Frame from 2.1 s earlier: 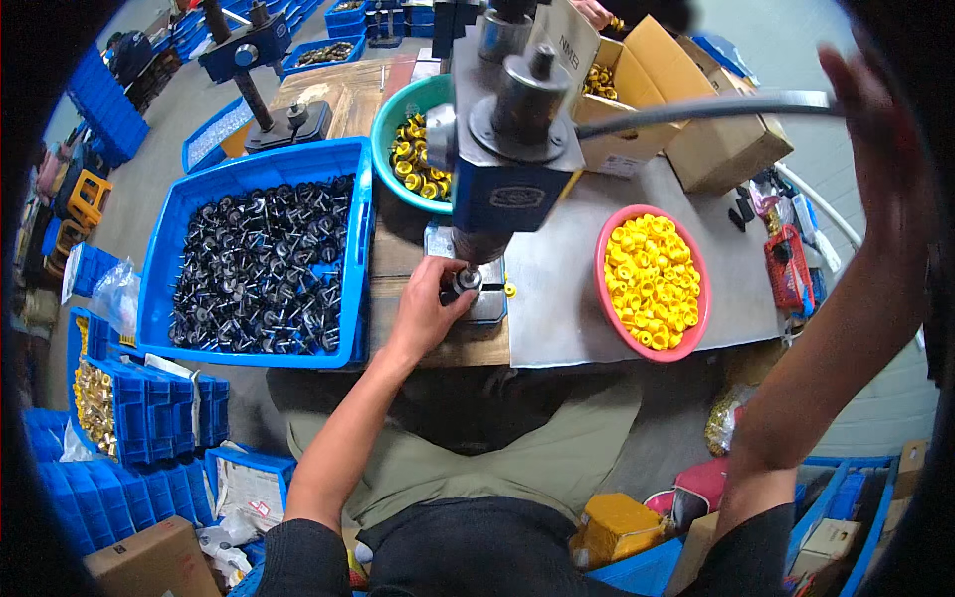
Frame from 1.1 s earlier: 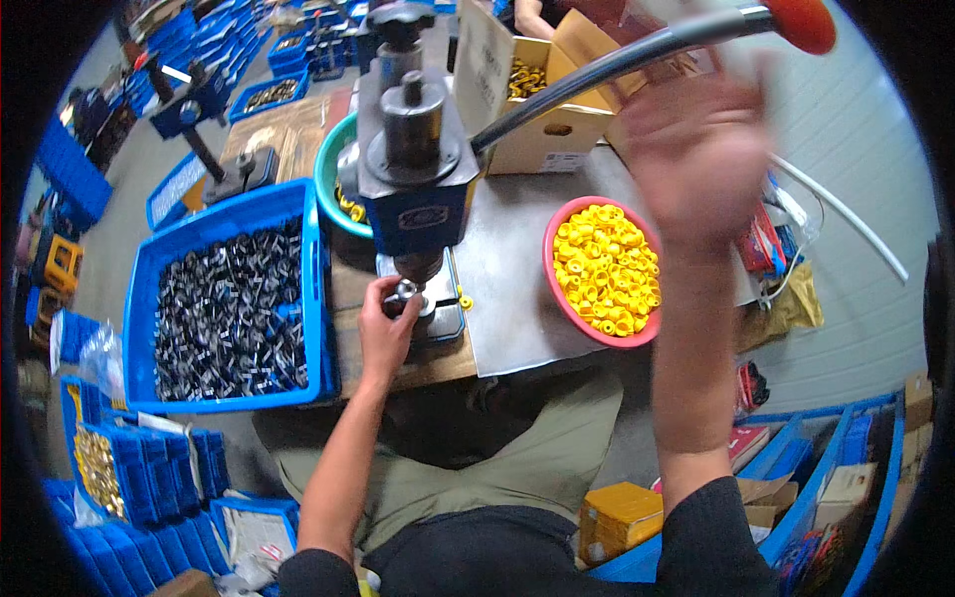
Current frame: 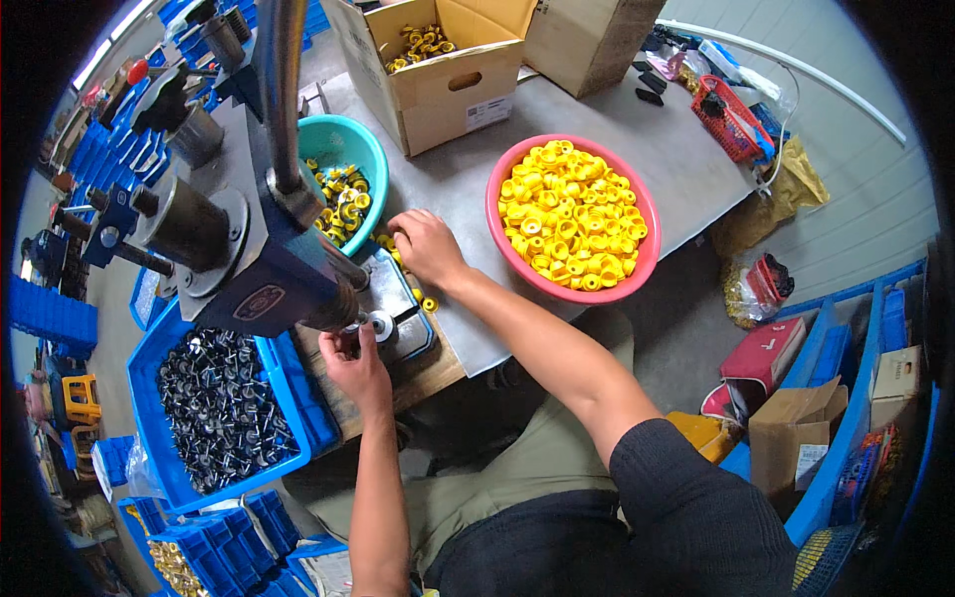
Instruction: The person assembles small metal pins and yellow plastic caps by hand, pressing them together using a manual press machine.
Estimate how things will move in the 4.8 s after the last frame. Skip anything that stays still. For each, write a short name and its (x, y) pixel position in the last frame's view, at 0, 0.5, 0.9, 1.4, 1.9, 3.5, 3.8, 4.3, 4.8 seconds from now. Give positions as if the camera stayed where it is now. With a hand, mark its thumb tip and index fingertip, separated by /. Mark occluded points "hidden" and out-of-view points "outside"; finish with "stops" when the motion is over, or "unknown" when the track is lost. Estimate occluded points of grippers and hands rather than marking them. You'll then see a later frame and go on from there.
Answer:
metal press lever with red knob: (279, 75) (279, 75) (279, 75) (279, 75) (279, 75) (352, 255) (461, 301) (60, 316) outside
metal pin with black disc: (349, 340) (350, 343) (352, 340) (357, 333) (344, 334) (389, 317) (388, 322) (370, 316) (258, 408)
bunch of yellow plastic caps: (395, 254) (405, 271) (412, 284) stops
yellow plastic cap: hidden hidden hidden hidden (346, 330) (390, 311) (389, 318) (370, 312) (257, 407)
left hand: (364, 321)/(348, 320) (366, 323)/(349, 322) (369, 322)/(351, 320) (376, 327)/(354, 316) (362, 333)/(344, 321) (403, 323)/(373, 315) (405, 324)/(373, 317) (387, 317)/(364, 306) (248, 374)/(262, 372)
right hand: (399, 236)/(394, 227) (393, 247)/(392, 244) (396, 251)/(396, 247) (452, 281)/(442, 268) (397, 316)/(393, 305) (923, 334)/(847, 100) (581, 390)/(580, 322) unknown

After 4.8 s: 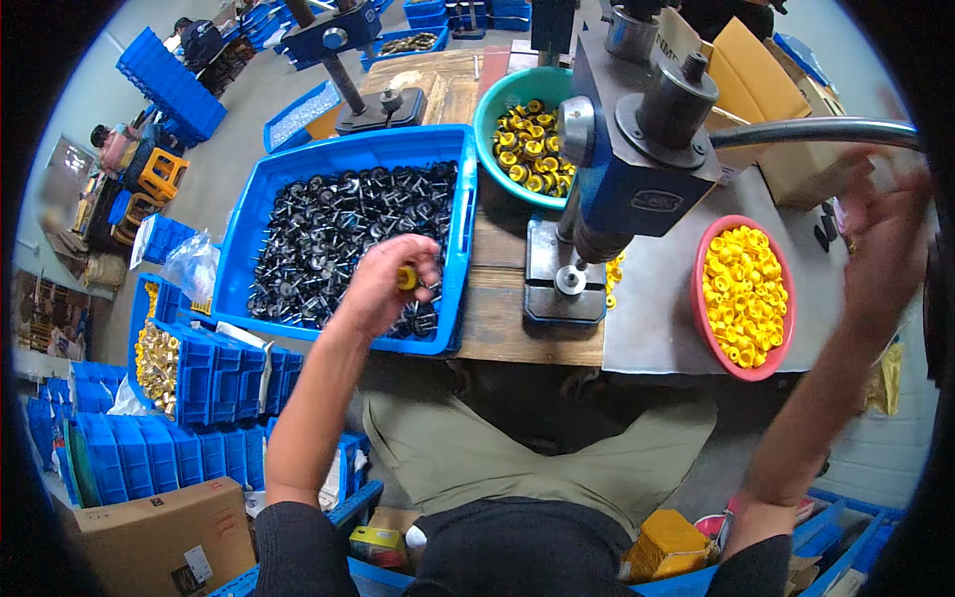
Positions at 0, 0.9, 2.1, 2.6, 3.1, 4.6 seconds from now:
metal press lever with red knob: (821, 130) (821, 130) (821, 130) (798, 283) (744, 302) (814, 97)
metal pin with black disc: hidden (421, 261) (563, 277) (570, 278) (563, 278) (547, 264)
yellow plastic cap: hidden (614, 275) hidden hidden hidden (549, 260)
left hand: (420, 242)/(434, 249) (410, 257)/(418, 248) (571, 285)/(558, 262) (571, 294)/(560, 266) (572, 291)/(560, 263) (557, 274)/(548, 259)
right hand: (891, 166)/(870, 142) (622, 278)/(625, 275) (814, 250)/(801, 207) (892, 467)/(922, 352) (793, 491)/(785, 426) (597, 295)/(590, 276)

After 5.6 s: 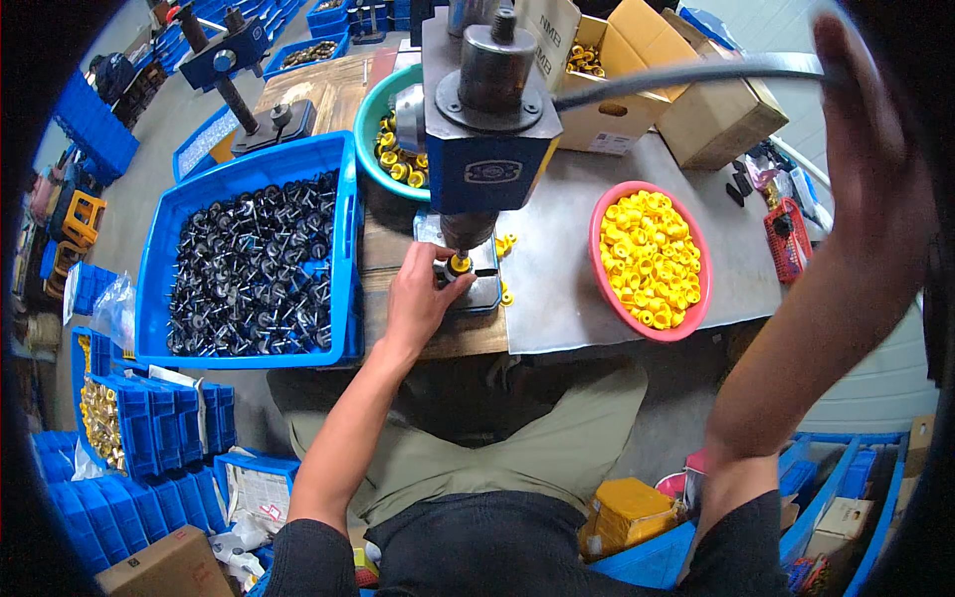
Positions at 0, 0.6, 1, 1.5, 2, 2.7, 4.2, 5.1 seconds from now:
metal press lever with red knob: (701, 72) (589, 279) (686, 56) (686, 56) (686, 56) (686, 56) (597, 271) (706, 53)
metal pin with black disc: (458, 267) (459, 278) (433, 256) (299, 318) hidden hidden hidden hidden
metal pin with black disc: hidden hidden hidden hidden hidden (439, 264) (460, 271) (438, 261)
yellow plastic cap: (460, 263) (460, 275) (434, 253) (297, 316) hidden hidden hidden hidden
yellow plastic cap: hidden hidden hidden (516, 286) (531, 277) (457, 272) hidden hidden
left hand: (465, 278)/(442, 258) (469, 283)/(449, 257) (454, 262)/(436, 253) (318, 265)/(316, 297) (235, 264)/(227, 257) (428, 268)/(437, 258) (467, 286)/(444, 263) (448, 269)/(430, 254)

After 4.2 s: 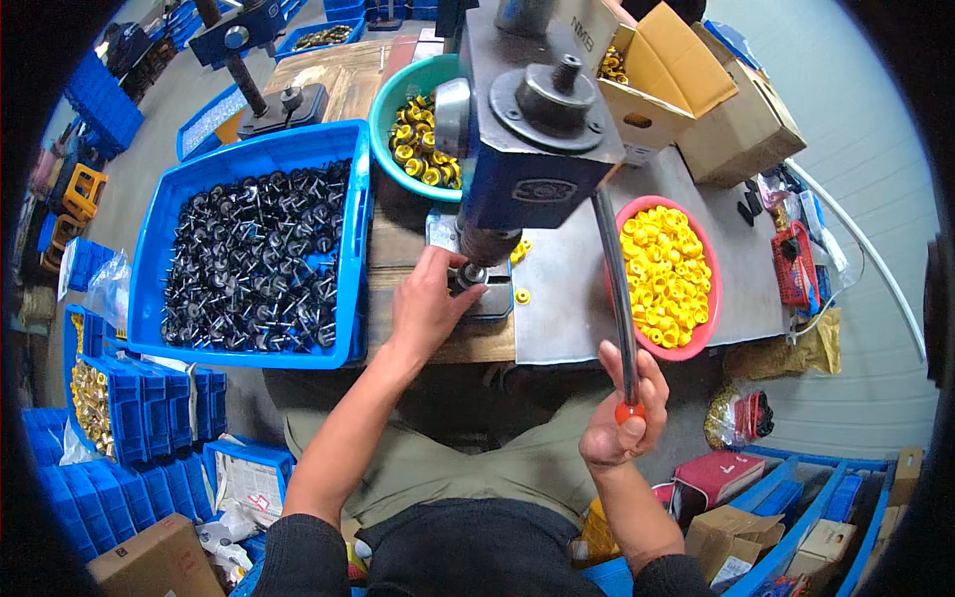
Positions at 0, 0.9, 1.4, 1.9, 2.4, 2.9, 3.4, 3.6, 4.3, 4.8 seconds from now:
metal press lever with red knob: (619, 291) (761, 89) (761, 89) (761, 89) (745, 85) (620, 303) (759, 92) stops
metal pin with black disc: (472, 275) (449, 263) (446, 268) (466, 271) (478, 270) (472, 281) (457, 262) (426, 247) hidden hidden
yellow plastic cap: hidden hidden (446, 267) (468, 268) (480, 267) (475, 278) (458, 257) (426, 244) hidden hidden
left hand: (477, 290)/(456, 265) (459, 272)/(441, 255) (459, 282)/(442, 267) (468, 285)/(458, 262) (486, 283)/(461, 260) (482, 294)/(455, 273) (470, 270)/(458, 243) (447, 244)/(449, 238) (482, 176)/(489, 149) (250, 210)/(252, 199)
right hand: (632, 424)/(643, 378) (513, 244)/(514, 243) (483, 267)/(482, 276) (517, 276)/(516, 277) unknown

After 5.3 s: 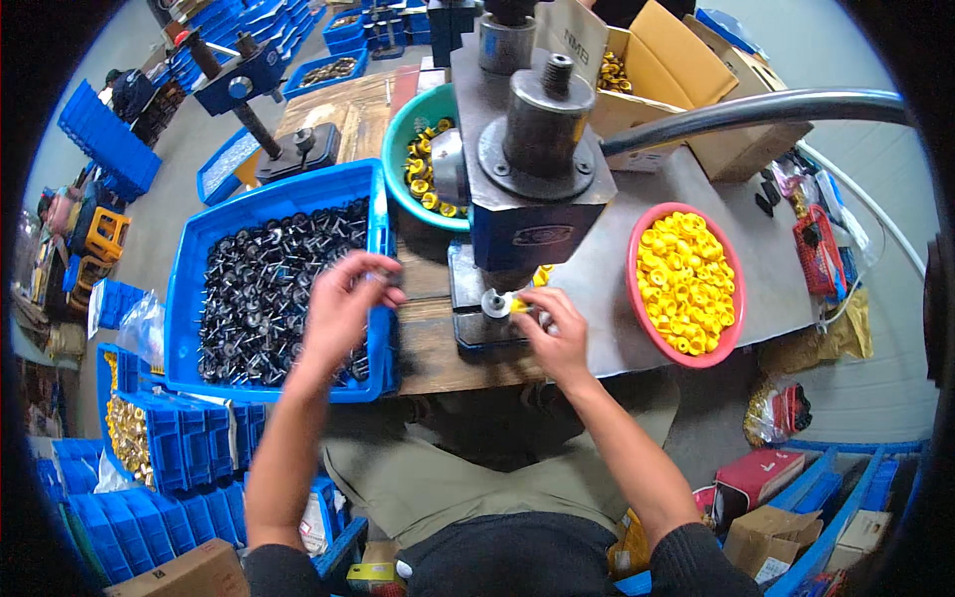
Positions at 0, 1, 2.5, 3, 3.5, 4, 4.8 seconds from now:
metal press lever with red knob: (761, 107) (761, 107) (761, 107) (761, 107) (761, 107) (773, 113) (639, 310)
metal pin with black disc: (379, 279) (497, 298) (477, 300) (460, 303) (478, 294) (495, 297) (490, 304)
yellow plastic cap: (518, 304) hidden (469, 308) (465, 301) (481, 292) (500, 294) (494, 302)
yellow plastic cap: hidden (544, 281) (536, 278) (504, 287) (495, 304) hidden hidden
left hand: (376, 276)/(387, 268) (504, 312)/(486, 285) (486, 311)/(473, 295) (479, 305)/(464, 288) (488, 304)/(475, 283) (506, 309)/(485, 289) (504, 312)/(483, 291)

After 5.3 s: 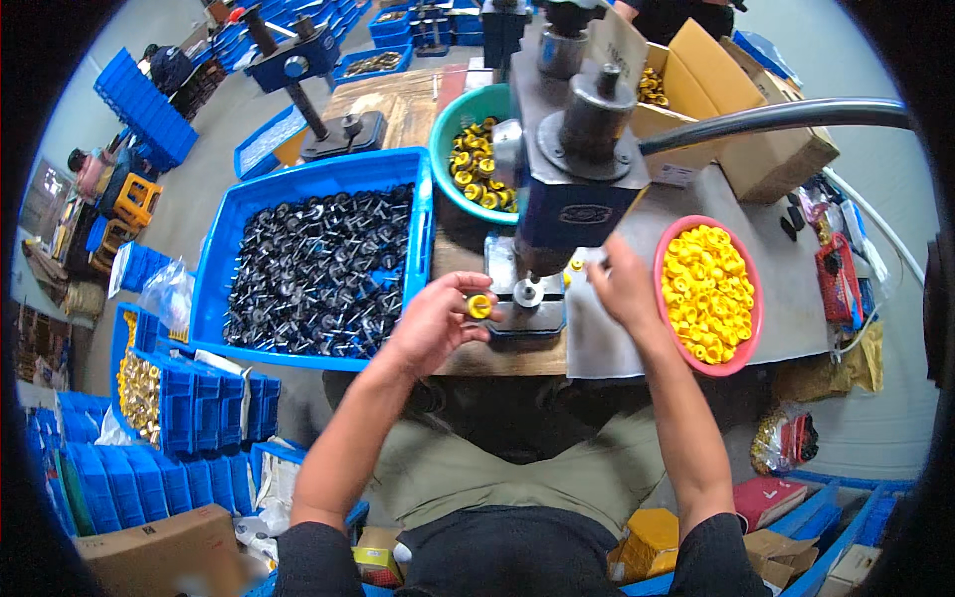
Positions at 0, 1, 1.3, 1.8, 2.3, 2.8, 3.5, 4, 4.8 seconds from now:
metal press lever with red knob: (776, 116) (776, 116) (776, 116) (776, 116) (755, 89) (658, 308) (782, 99) stops
metal pin with black disc: hidden (359, 254) (500, 282) (515, 286) (523, 288) (528, 290) (500, 278) (493, 291) (523, 287)
yellow plastic cap: hidden (551, 288) (525, 291) (527, 295) hidden hidden (494, 281) (492, 291) (526, 284)
left hand: (463, 304)/(489, 282) (350, 256)/(347, 252) (503, 281)/(499, 275) (524, 284)/(515, 277) (539, 300)/(524, 276) (535, 304)/(515, 277) (509, 288)/(495, 270) (506, 299)/(491, 283) (530, 301)/(520, 278)
right hand: (589, 266)/(593, 241) (547, 302)/(554, 281) (530, 312)/(534, 286) (575, 317)/(576, 305) unknown

